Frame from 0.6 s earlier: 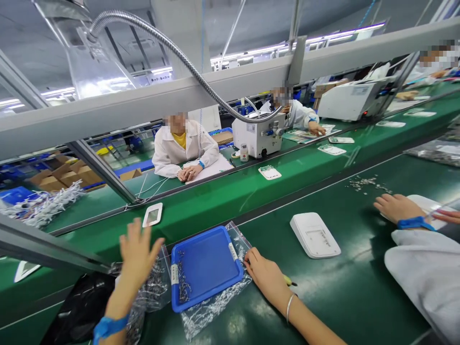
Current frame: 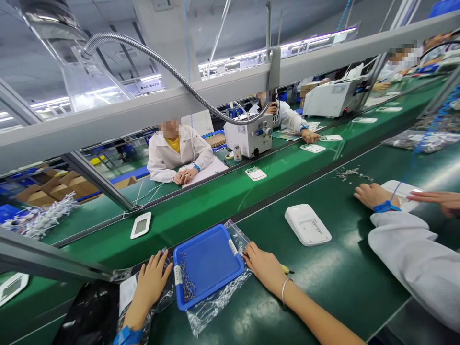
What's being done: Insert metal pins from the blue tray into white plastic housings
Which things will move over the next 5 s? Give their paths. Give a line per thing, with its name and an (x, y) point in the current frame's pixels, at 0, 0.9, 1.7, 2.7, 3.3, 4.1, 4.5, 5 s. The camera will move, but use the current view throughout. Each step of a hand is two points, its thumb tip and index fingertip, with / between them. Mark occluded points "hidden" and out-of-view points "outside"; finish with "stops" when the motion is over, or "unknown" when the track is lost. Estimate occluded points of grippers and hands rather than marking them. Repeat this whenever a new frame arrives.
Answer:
left hand: (165, 267)/(165, 254) (164, 265)/(157, 269) (162, 272)/(162, 268) (165, 269)/(165, 268) (168, 264)/(163, 267) (176, 266)/(169, 270) (176, 262)/(172, 263) (175, 260)/(174, 261)

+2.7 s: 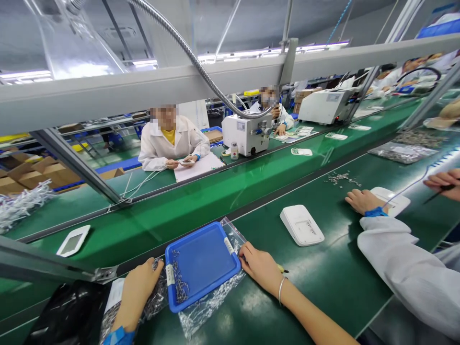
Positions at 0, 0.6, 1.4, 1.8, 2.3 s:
left hand: (156, 266)/(156, 264) (160, 260)/(154, 263) (168, 262)/(160, 266) (168, 259)/(164, 259) (168, 257)/(166, 257)

